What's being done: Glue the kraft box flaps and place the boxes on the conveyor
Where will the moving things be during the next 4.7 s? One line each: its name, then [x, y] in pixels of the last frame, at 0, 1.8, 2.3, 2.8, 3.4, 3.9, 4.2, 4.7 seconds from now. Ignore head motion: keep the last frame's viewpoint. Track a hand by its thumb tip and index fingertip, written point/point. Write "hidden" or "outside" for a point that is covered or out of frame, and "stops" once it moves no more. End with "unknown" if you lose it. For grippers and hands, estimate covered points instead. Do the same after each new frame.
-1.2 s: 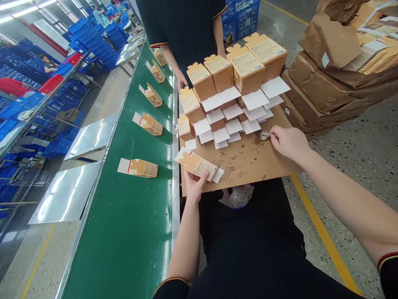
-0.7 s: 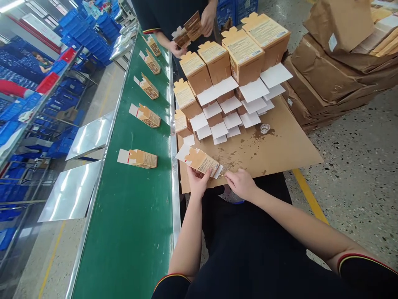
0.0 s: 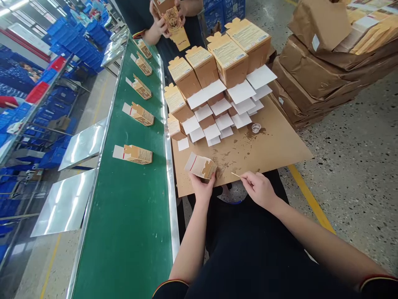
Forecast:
thin wooden glue stick: [237, 175] [260, 126] [233, 167] [224, 174] [239, 169] [249, 167] [249, 163] [272, 157]
small kraft box: [203, 167] [138, 106] stops
small kraft box: [175, 126] [184, 164] [192, 162] [198, 162] [206, 166] [149, 184] [134, 191] [134, 155]
left hand: [216, 172]/[197, 166] [188, 164]/[184, 159] [203, 168]/[192, 159] [210, 168]/[195, 161] [215, 174]/[201, 166] [170, 179]/[150, 180] [154, 185]/[133, 192] [148, 126]/[153, 129]
right hand: [243, 177]/[243, 184] [254, 127]/[267, 130] [238, 169]/[238, 174] [228, 174]/[228, 181] [244, 173]/[242, 178] [253, 170]/[253, 175] [254, 166]/[255, 171] [278, 162]/[276, 165]

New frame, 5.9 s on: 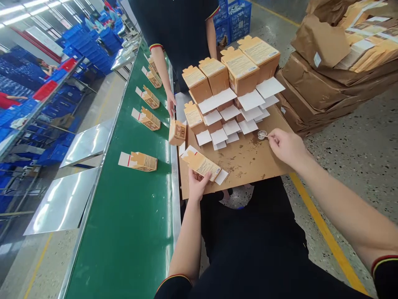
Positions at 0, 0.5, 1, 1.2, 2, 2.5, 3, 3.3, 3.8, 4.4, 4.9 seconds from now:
thin wooden glue stick: [267, 137] [229, 181] [245, 176] [246, 180] [270, 171] [288, 160] [274, 137] [266, 135] [235, 172] [226, 177] [239, 179]
small kraft box: [201, 164] [207, 165] [216, 171] [215, 171] [154, 133] stops
small kraft box: [177, 131] [177, 131] [177, 131] [177, 131] [177, 131] [191, 154] [194, 171] [196, 170] [198, 166] [200, 166] [208, 173]
left hand: [210, 172]/[200, 163] [213, 175]/[200, 165] [222, 181]/[207, 169] [223, 180]/[209, 169] [173, 181]/[164, 174] [206, 182]/[208, 177] [192, 170]/[191, 165] [198, 174]/[188, 163] [204, 169]/[192, 163] [209, 172]/[194, 164] [219, 178]/[202, 170]
right hand: [264, 140]/[265, 145] [232, 182]/[231, 188] [250, 179]/[249, 185] [252, 183]/[251, 190] [272, 173]/[273, 177] [289, 164]/[292, 166] [279, 143]/[278, 142] [263, 132]/[270, 139] [240, 172]/[241, 178] [232, 178]/[231, 184] [245, 181]/[244, 187]

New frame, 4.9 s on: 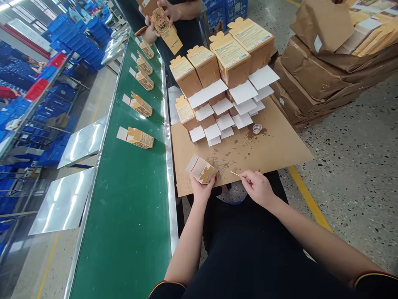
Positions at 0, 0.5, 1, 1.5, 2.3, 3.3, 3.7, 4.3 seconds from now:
thin wooden glue stick: [236, 174] [252, 163] [278, 139] [268, 128] [264, 129] [231, 169] [242, 176] [248, 170]
small kraft box: [202, 170] [128, 194] [138, 105] stops
small kraft box: [186, 112] [186, 112] [186, 112] [185, 112] [188, 164] [198, 164] [204, 167] [131, 189]
left hand: [216, 174]/[199, 167] [147, 186]/[118, 192] [138, 195]/[123, 202] [188, 112]/[188, 115] [197, 169]/[187, 160] [210, 171]/[194, 163] [217, 174]/[201, 166] [148, 192]/[124, 200]
right hand: [241, 176]/[241, 183] [257, 165]/[257, 169] [287, 139]/[285, 143] [276, 127]/[272, 131] [264, 130]/[266, 137] [237, 171]/[236, 177] [248, 178]/[249, 185] [255, 172]/[256, 179]

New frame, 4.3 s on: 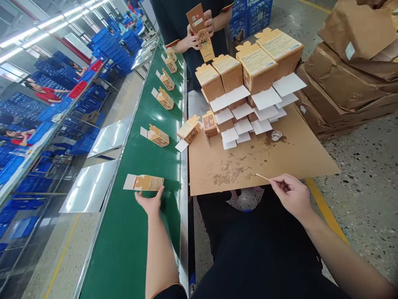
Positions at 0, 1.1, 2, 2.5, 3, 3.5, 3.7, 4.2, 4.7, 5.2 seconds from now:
thin wooden glue stick: [263, 177] [260, 181] [252, 176] [257, 186] [261, 180] [270, 170] [283, 174] [259, 181] [237, 184] [245, 178]
small kraft box: [148, 183] [159, 110] stops
small kraft box: [189, 130] [197, 165] [229, 169] [229, 169] [160, 136] stops
small kraft box: hidden [190, 126] [190, 126] [190, 126] [190, 126] [191, 130] [199, 150] [201, 167] [213, 162] [218, 166]
left hand: [161, 188]/[139, 193] [195, 172]/[191, 161] [233, 177]/[216, 167] [226, 176]/[207, 166] unknown
right hand: [271, 180]/[271, 188] [267, 183]/[267, 189] [258, 180]/[258, 187] [264, 188]/[266, 198] [268, 183]/[269, 191] [277, 172]/[279, 180] [289, 178]/[290, 185] [264, 183]/[266, 190] [241, 185]/[242, 192] [253, 182]/[252, 190]

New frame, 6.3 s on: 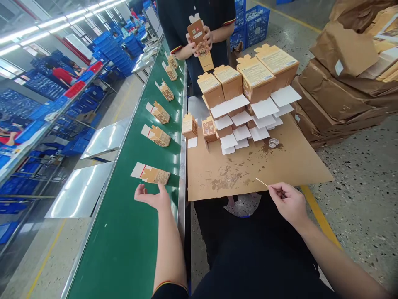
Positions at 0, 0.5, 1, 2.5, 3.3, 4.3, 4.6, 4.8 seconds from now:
thin wooden glue stick: [262, 183] [267, 180] [263, 176] [235, 186] [255, 189] [277, 141] [286, 146] [282, 170]
small kraft box: [154, 175] [162, 152] [176, 98] stops
small kraft box: [190, 126] [190, 126] [189, 125] [213, 169] hidden [163, 130] stops
small kraft box: hidden hidden hidden hidden [189, 136] [189, 136] [186, 148] [183, 159]
left hand: [161, 179]/[141, 180] [169, 159]/[164, 154] [191, 146]/[190, 140] [215, 171]/[201, 164] unknown
right hand: [266, 185]/[267, 192] [273, 184]/[273, 190] [268, 180]/[270, 186] [240, 189]/[240, 197] [262, 193]/[261, 200] [281, 143]/[283, 147] [292, 152]/[294, 156] [286, 173]/[287, 178]

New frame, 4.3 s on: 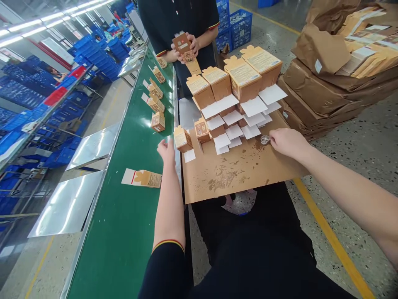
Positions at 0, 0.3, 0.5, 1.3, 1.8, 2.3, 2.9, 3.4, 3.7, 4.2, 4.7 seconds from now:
thin wooden glue stick: [269, 138] [277, 142] [275, 166] [230, 178] [242, 192] [248, 183] [244, 169] [270, 141] [267, 138] [227, 187] [233, 180]
small kraft box: [182, 139] [180, 151] [177, 162] [207, 173] [212, 173] [147, 195] [146, 180] stops
small kraft box: hidden hidden hidden [190, 123] [190, 123] [190, 123] [186, 129] [189, 168] [191, 167] [202, 171] [207, 173]
right hand: [272, 140]/[274, 143] [283, 147]/[285, 151] [279, 168]/[280, 173] [236, 182]/[236, 190] [249, 195]/[251, 204] [255, 186]/[256, 193] [248, 171]/[250, 177] [270, 142]/[275, 148] [265, 137]/[273, 142] [234, 189]/[235, 197] [240, 183]/[240, 190]

